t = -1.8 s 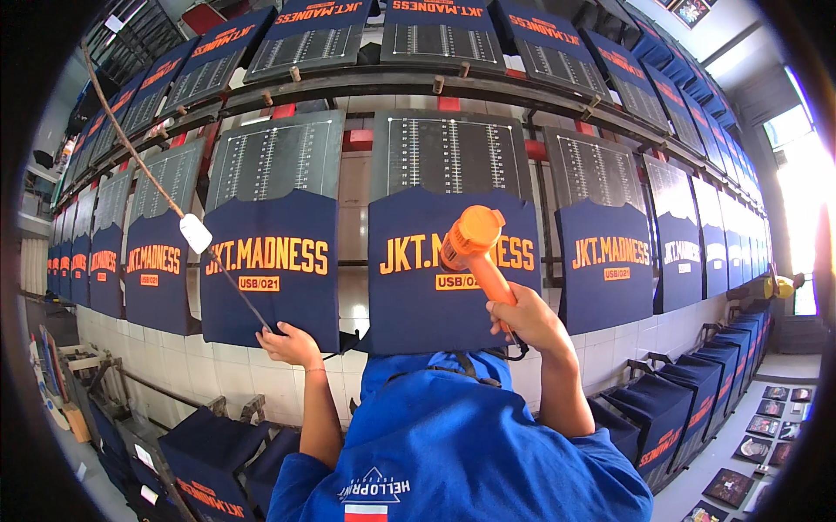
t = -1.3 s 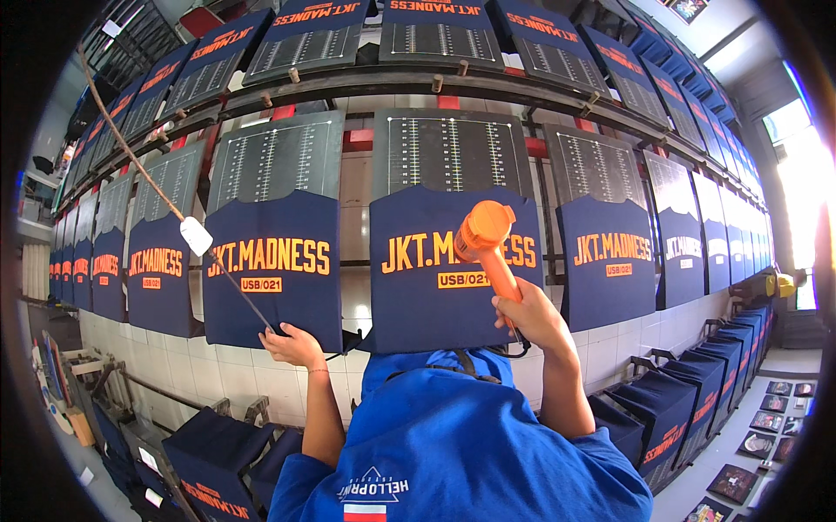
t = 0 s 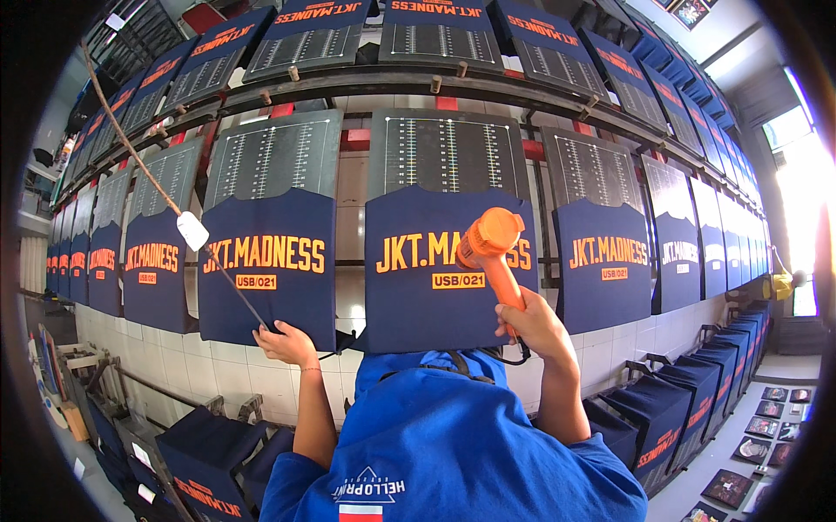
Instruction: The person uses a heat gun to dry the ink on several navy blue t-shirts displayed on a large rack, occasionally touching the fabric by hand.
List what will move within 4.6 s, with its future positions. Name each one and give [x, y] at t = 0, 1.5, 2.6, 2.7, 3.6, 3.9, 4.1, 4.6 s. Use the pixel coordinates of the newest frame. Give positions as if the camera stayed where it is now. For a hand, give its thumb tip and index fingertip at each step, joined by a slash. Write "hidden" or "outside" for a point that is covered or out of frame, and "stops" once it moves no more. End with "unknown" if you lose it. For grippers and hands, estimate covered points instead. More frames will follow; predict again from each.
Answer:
orange heat gun: [491, 252] [506, 248] [519, 234] [518, 245] [524, 251] [525, 230] [533, 225] [531, 222]
power cord with white plug: [192, 231] [201, 240] [189, 249] stops
left hand: [275, 323]/[261, 326] [292, 336]/[279, 345] [291, 328]/[282, 348] stops
right hand: [497, 308]/[498, 307] [527, 297]/[527, 296] [537, 278]/[536, 281] [540, 291]/[540, 293] [545, 299]/[543, 298] [541, 277]/[537, 274] [546, 272]/[544, 270] [545, 270]/[542, 269]

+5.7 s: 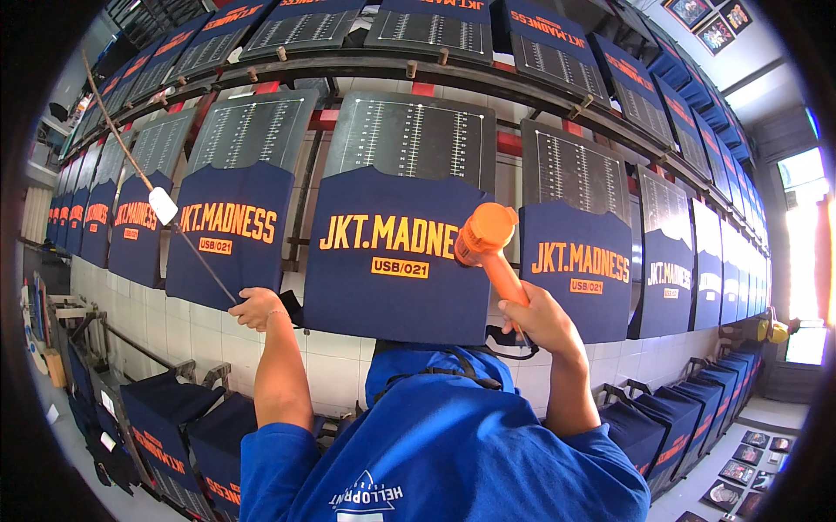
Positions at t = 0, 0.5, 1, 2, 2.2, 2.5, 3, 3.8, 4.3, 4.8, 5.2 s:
orange heat gun: [487, 247] [493, 241] [493, 228] [516, 229] [512, 223] [507, 234] [516, 247] [454, 263] [453, 265] [448, 270] [443, 265]
right hand: [501, 305]/[501, 301] [502, 300]/[502, 298] [501, 282]/[501, 281] [517, 280]/[516, 282] [512, 272]/[511, 274] [512, 286]/[511, 287] [519, 303]/[518, 299] [464, 321]/[465, 323] [456, 325]/[458, 324] [448, 329]/[452, 329] [448, 324]/[451, 323]

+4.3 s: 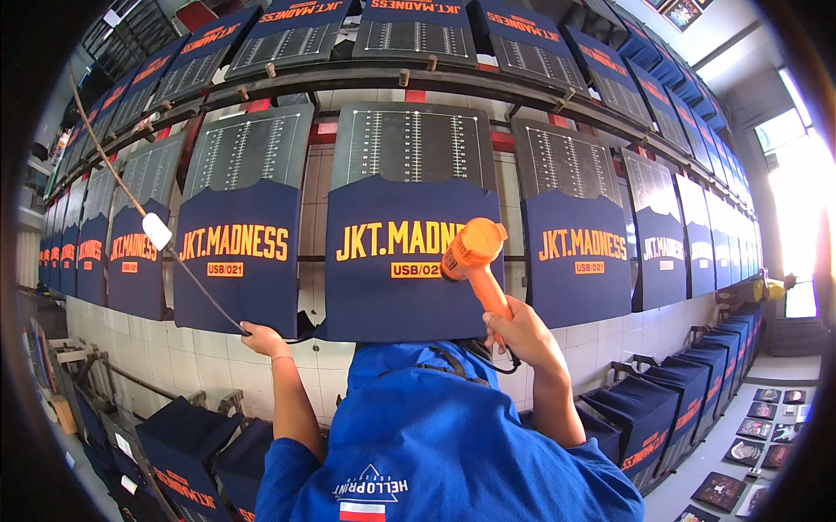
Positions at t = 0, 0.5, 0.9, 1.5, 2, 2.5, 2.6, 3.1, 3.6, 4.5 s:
orange heat gun: [474, 261] [470, 266] [466, 261] [455, 256] [446, 256] [434, 254] [430, 256] [417, 257] [408, 256] [422, 259]
right hand: [485, 316]/[485, 315] [478, 321]/[480, 320] [479, 316]/[479, 315] [465, 312]/[465, 313] [456, 313]/[458, 313] [448, 311]/[450, 311] [448, 310]/[450, 309] [436, 313]/[439, 310] [430, 310]/[434, 308] [452, 316]/[452, 313]

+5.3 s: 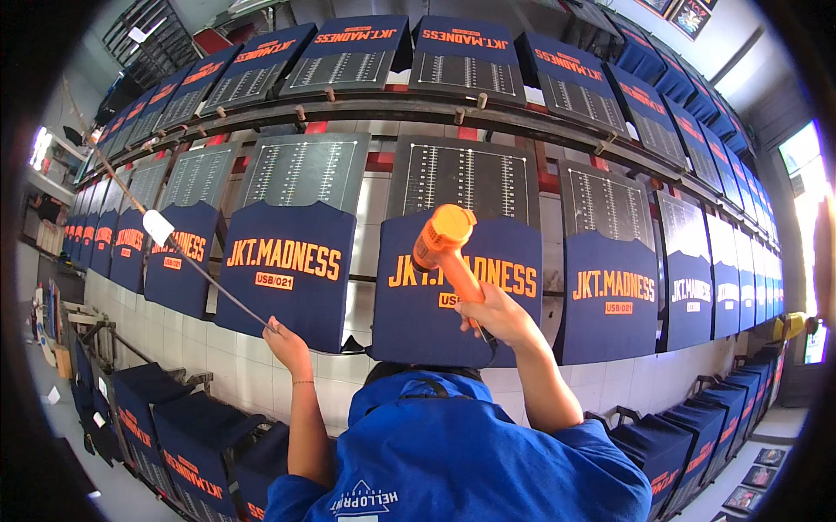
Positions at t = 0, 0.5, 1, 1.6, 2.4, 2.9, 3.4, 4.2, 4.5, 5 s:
orange heat gun: [447, 248] [416, 235] [412, 237] [411, 260] [417, 266] [424, 231] [428, 249] [428, 267] [434, 240] [444, 241]
power cord with white plug: [158, 227] [153, 220] [157, 218] [166, 211] [163, 213] [171, 208] [173, 203] [161, 213] stops
left hand: [271, 322]/[271, 321] [256, 320]/[251, 323] stops
right hand: [455, 307]/[461, 305] [429, 286]/[436, 285] [427, 287]/[435, 284] [433, 312]/[437, 307] [438, 318]/[444, 311] [441, 283]/[447, 281] [451, 305]/[455, 299] [450, 320]/[459, 314] [447, 294]/[455, 290] [454, 296]/[463, 291]

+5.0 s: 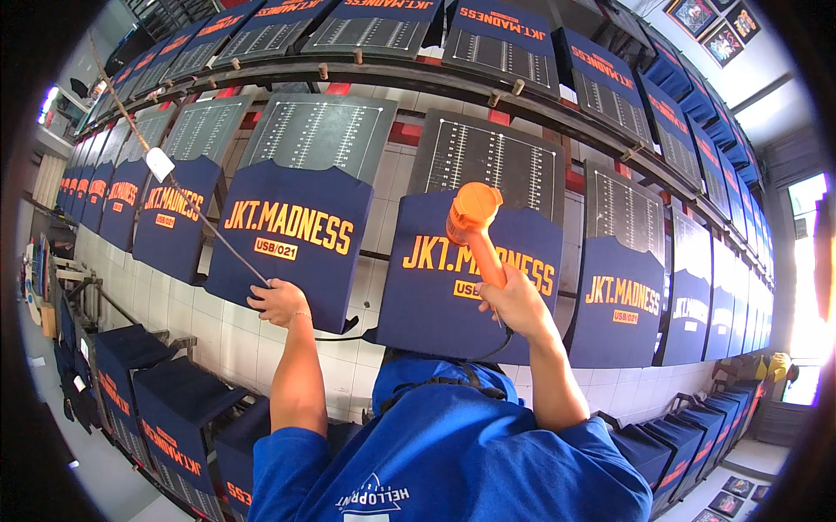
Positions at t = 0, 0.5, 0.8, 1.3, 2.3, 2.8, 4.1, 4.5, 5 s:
orange heat gun: [474, 227] [468, 252] [480, 255] [493, 227] [510, 235] [516, 261] [510, 267] [520, 242] [520, 243]
right hand: [479, 287]/[486, 282] [482, 313]/[487, 308] [491, 318]/[495, 311] [496, 285]/[501, 282] [510, 293]/[512, 290] [518, 311]/[511, 314] [501, 311]/[504, 308] [509, 282]/[511, 278] [508, 281]/[510, 282]

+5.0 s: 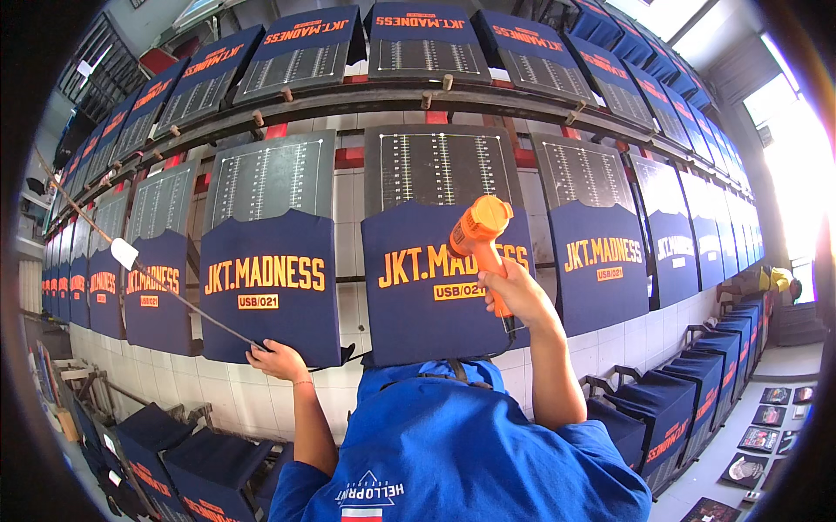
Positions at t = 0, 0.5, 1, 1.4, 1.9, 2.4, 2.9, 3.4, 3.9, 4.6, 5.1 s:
orange heat gun: [482, 236] [481, 258] [493, 262] [495, 227] [496, 252] [503, 237] [510, 230] [512, 256] [517, 242] [528, 231] [531, 230]
power cord with white plug: [124, 253] [124, 252] [124, 253] [123, 254] [174, 243] [190, 208] [155, 234] [163, 223] [164, 221] [157, 233] [163, 224]
left hand: [263, 342]/[252, 345] [262, 342]/[252, 345] [260, 345]/[251, 343] [285, 348]/[272, 339] [464, 358]/[458, 332] [382, 343]/[384, 335] [297, 352]/[282, 347] stops
right hand: [479, 275]/[483, 276] [481, 303]/[485, 300] [497, 304]/[501, 301] [500, 264]/[498, 263] [510, 291]/[511, 289] [513, 278]/[513, 276] [521, 263]/[516, 261] [527, 291]/[526, 288] [529, 279]/[527, 276] [538, 265]/[534, 264] [540, 265]/[534, 263]

